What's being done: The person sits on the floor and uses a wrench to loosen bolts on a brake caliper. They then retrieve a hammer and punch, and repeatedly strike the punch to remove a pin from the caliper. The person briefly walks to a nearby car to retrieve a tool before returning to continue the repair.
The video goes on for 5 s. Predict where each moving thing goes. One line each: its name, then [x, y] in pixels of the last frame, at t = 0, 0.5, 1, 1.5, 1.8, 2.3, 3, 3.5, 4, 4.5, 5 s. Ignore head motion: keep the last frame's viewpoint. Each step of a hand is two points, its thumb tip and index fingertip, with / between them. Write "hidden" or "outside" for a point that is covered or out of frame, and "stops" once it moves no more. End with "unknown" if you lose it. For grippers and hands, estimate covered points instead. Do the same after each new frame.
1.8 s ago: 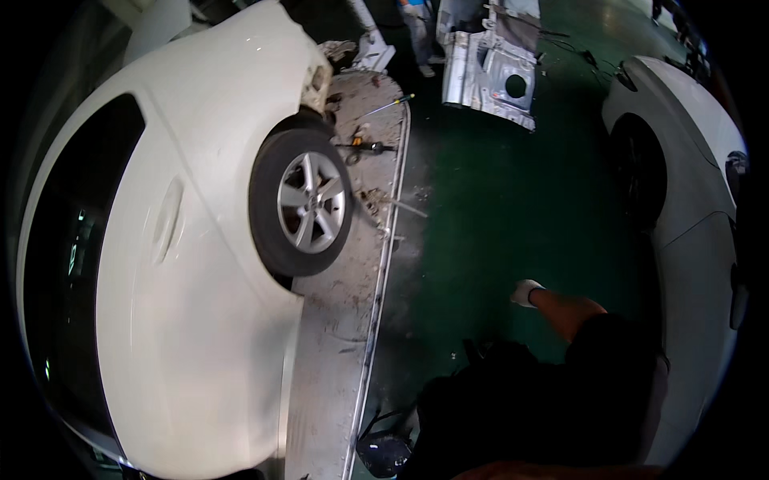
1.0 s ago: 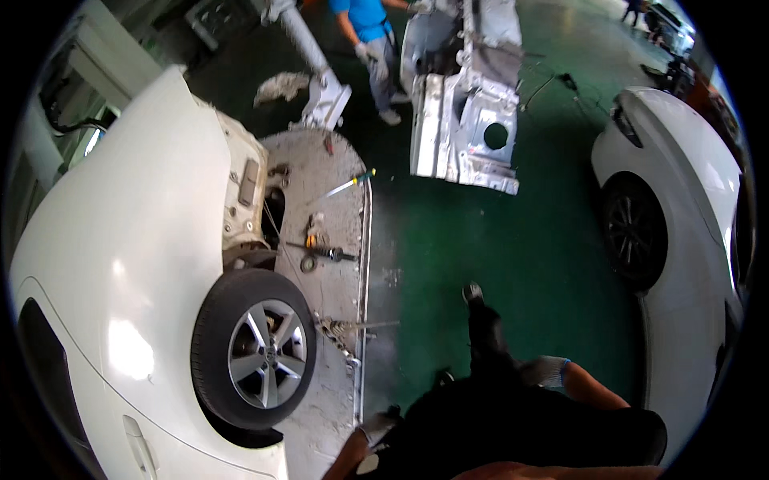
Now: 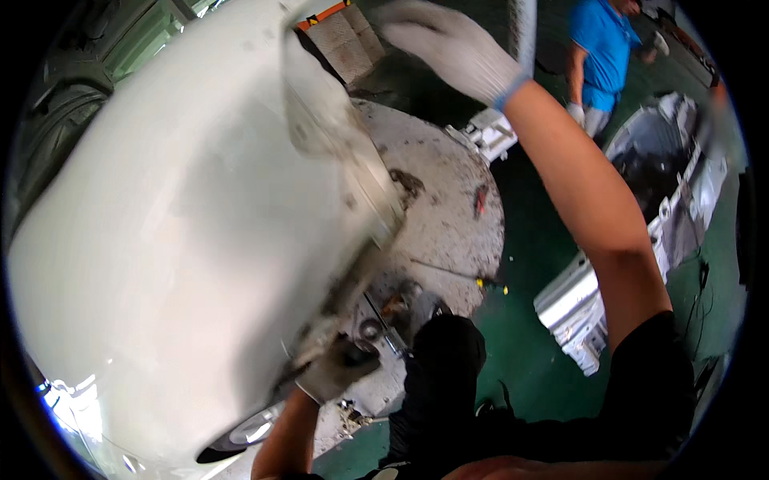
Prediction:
green-handled flathead screwdriver: [361, 353] [231, 261] [95, 154] [76, 171] [73, 163] [94, 161] [123, 155] [113, 158] outside outside outside
steel hammer: hidden hidden hidden hidden hidden [287, 94] [304, 1] [513, 196] [587, 332] [602, 379] outside
left hand: [380, 366]/[377, 360] [252, 262]/[277, 248] [115, 151]/[120, 169] [94, 188]/[84, 205] [92, 182]/[80, 197] [111, 178]/[114, 193] [158, 121]/[165, 130] [152, 116]/[157, 113] outside outside outside
right hand: [403, 49]/[398, 31] [272, 19]/[285, 24] [315, 43]/[317, 59] [292, 174]/[291, 178] [280, 158]/[282, 163] [318, 76]/[315, 93] [332, 12]/[332, 23] [356, 12]/[355, 13] [517, 128]/[505, 111] [609, 396]/[610, 389] outside

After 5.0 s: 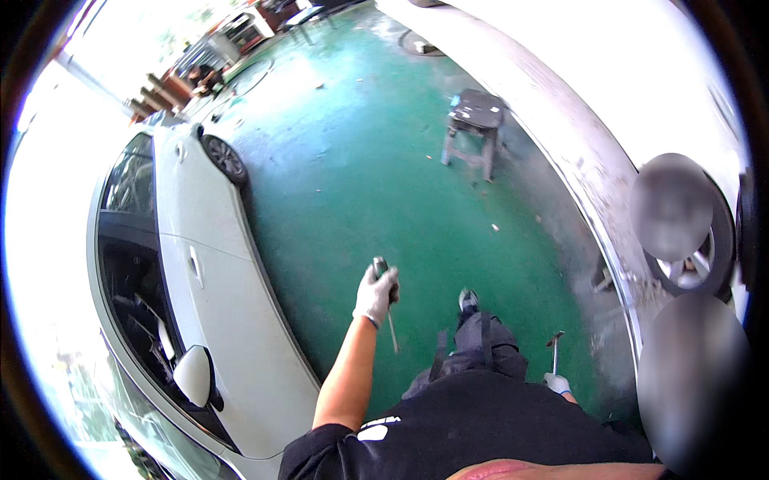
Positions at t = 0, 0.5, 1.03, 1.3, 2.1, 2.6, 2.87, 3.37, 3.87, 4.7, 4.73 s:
green-handled flathead screwdriver: [386, 294] [321, 364] [265, 182] [235, 152] [225, 93] [203, 87] [193, 84] [192, 113] [212, 105] [218, 112] [217, 112]
steel hammer: [555, 358] [461, 184] [362, 104] [370, 115] [266, 61] [220, 66] [216, 69] [216, 93] stops
left hand: [395, 269]/[390, 274] [324, 334]/[327, 345] [268, 170]/[266, 176] [241, 145]/[240, 149] [227, 89]/[228, 93] [206, 84]/[206, 85] [196, 80]/[196, 81] [195, 109]/[195, 111] [214, 101]/[213, 100] [219, 108]/[221, 108] [219, 108]/[220, 108]
right hand: [546, 375]/[544, 382] [460, 197]/[463, 199] [365, 113]/[366, 115] [371, 120]/[376, 123] [263, 63]/[269, 63] [220, 62]/[224, 63] [216, 65]/[219, 65] [216, 92]/[218, 92] stops

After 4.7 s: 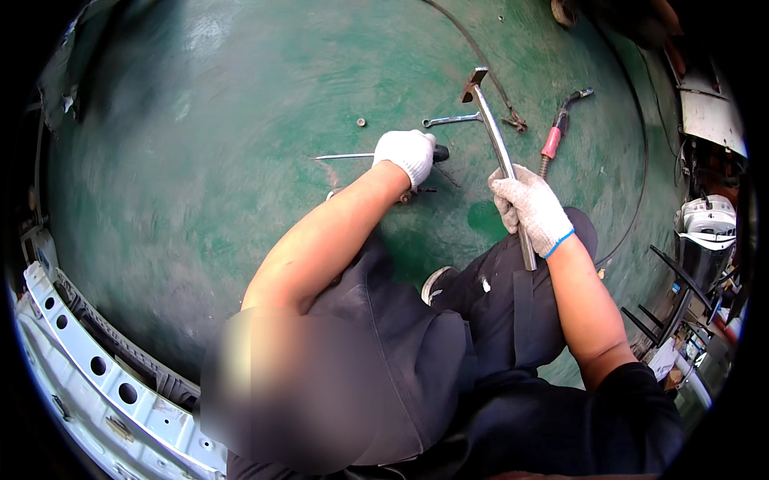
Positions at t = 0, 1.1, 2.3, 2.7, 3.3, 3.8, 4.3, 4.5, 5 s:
green-handled flathead screwdriver: [388, 155] [419, 179] [387, 142] [381, 133] [380, 134] [377, 112] [392, 120] [316, 109] [345, 129]
steel hammer: [497, 146] [523, 151] [503, 118] [488, 144] [519, 119] [501, 130] [507, 129] [514, 136] [488, 151]
rusty cast-iron housing with studs: [408, 190] [340, 155] [340, 155] [340, 155] [340, 155] [340, 155] [340, 155] [340, 155] [386, 141]
left hand: [421, 156]/[422, 152] [456, 201]/[461, 180] [416, 140]/[402, 125] [407, 132]/[397, 113] [407, 133]/[395, 117] [409, 109]/[389, 91] [426, 118]/[407, 102] [340, 92]/[329, 98] [364, 126]/[352, 120]
right hand: [497, 183]/[495, 186] [522, 185]/[515, 182] [509, 179]/[502, 173] [468, 216]/[465, 204] [485, 186]/[481, 177] [486, 188]/[481, 177] [493, 184]/[489, 173] [499, 183]/[497, 174] [478, 187]/[474, 181]

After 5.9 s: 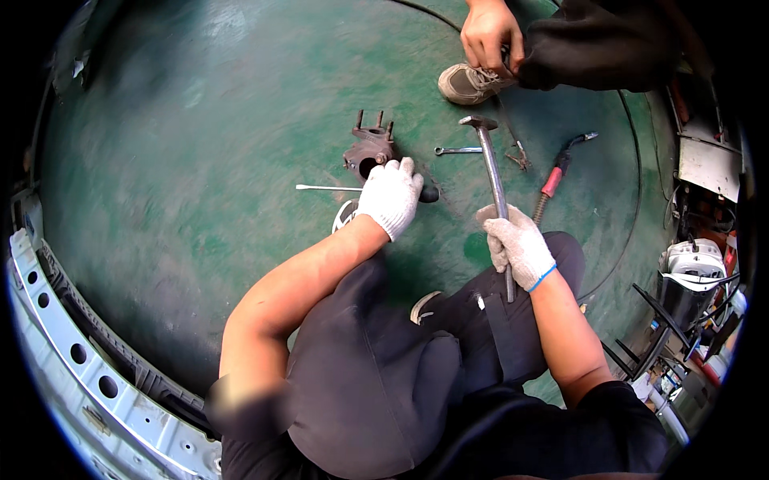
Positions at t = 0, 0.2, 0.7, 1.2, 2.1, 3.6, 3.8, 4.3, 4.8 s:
green-handled flathead screwdriver: [375, 190] [378, 195] [427, 174] [415, 157] [416, 151] [425, 155] [429, 160] [413, 148] [408, 138]
steel hammer: [499, 194] [500, 199] [523, 196] [515, 191] [527, 204] [518, 190] [519, 194] [515, 190] [506, 185]
rusty cast-iron housing with studs: [371, 152] [371, 153] [353, 165] stops
left hand: [409, 190]/[411, 183] [413, 192]/[415, 182] [459, 189]/[463, 169] [450, 159]/[444, 135] [449, 155]/[443, 136] [459, 160]/[452, 138] [465, 165]/[460, 141] [446, 149]/[437, 127] [442, 140]/[430, 119]
right hand: [489, 223]/[483, 219] [493, 228]/[486, 223] [511, 226]/[501, 219] [508, 222]/[499, 220] [524, 228]/[501, 252] [523, 212]/[496, 235] [524, 213]/[498, 237] [520, 211]/[496, 236] [512, 207]/[490, 233]

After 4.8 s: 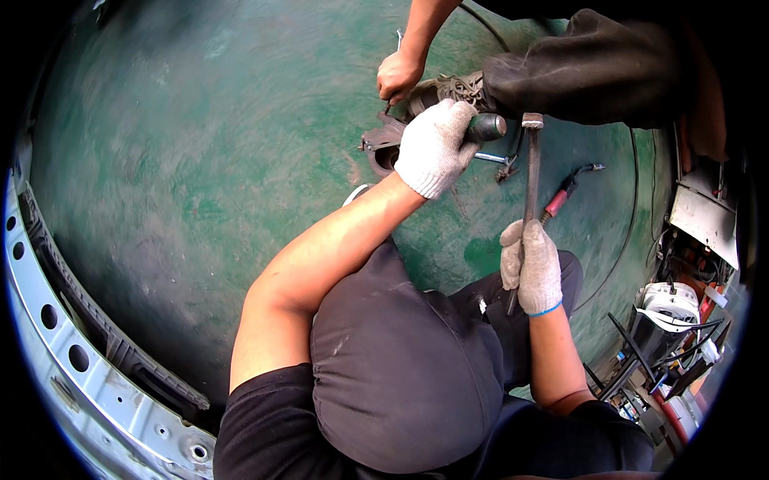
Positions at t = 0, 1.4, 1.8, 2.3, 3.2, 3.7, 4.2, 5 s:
green-handled flathead screwdriver: [445, 133] [442, 149] [442, 147] [437, 149] [436, 155] [437, 149] [435, 151] [430, 170]
steel hammer: [531, 198] [515, 213] [479, 234] [624, 288] [512, 217] [562, 225] [597, 234] [584, 223]
left hand: [477, 142]/[470, 119] [473, 156]/[472, 136] [472, 153]/[471, 134] [466, 154]/[466, 134] [462, 158]/[465, 141] [462, 153]/[463, 138] [464, 160]/[464, 143] [473, 168]/[470, 154]
right hand: [535, 221]/[507, 241] [524, 247]/[506, 261] [482, 253]/[470, 274] [627, 266]/[600, 261] [519, 245]/[491, 257] [580, 256]/[541, 273] [586, 248]/[538, 257] [589, 239]/[546, 253]

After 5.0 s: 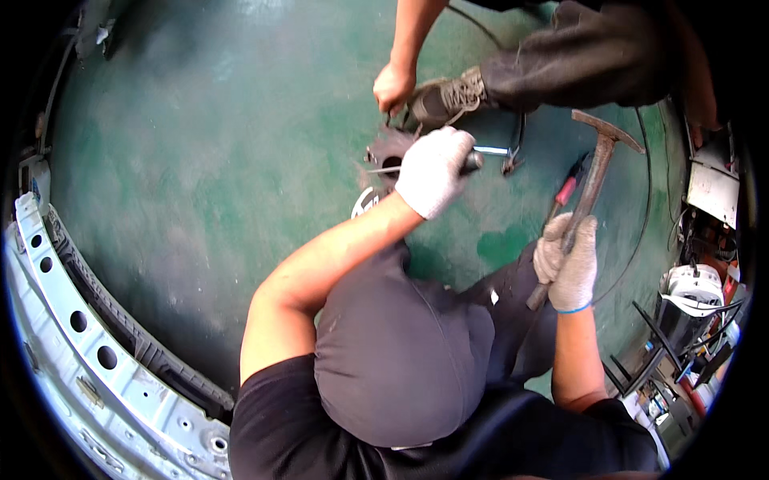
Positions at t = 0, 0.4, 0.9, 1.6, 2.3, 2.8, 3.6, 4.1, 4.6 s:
green-handled flathead screwdriver: [433, 164] [454, 158] [454, 141] [467, 168] [454, 165] [449, 167] [448, 150] stops
steel hammer: [585, 202] [564, 217] [559, 219] [553, 223] [553, 225] [549, 223] [518, 221] [520, 224] [557, 215]
left hand: [473, 159]/[469, 146] [499, 168]/[498, 152] [501, 144]/[490, 128] [516, 180]/[509, 160] [499, 172]/[493, 160] [485, 179]/[484, 166] [484, 160]/[482, 139] [490, 144]/[481, 133] [487, 146]/[479, 134]
right hand: [592, 217]/[550, 234] [573, 226]/[537, 245] [570, 227]/[536, 244] [561, 227]/[530, 246] [561, 232]/[531, 249] [556, 229]/[526, 249] [526, 247]/[493, 261] [574, 260]/[532, 284] [573, 240]/[531, 267]

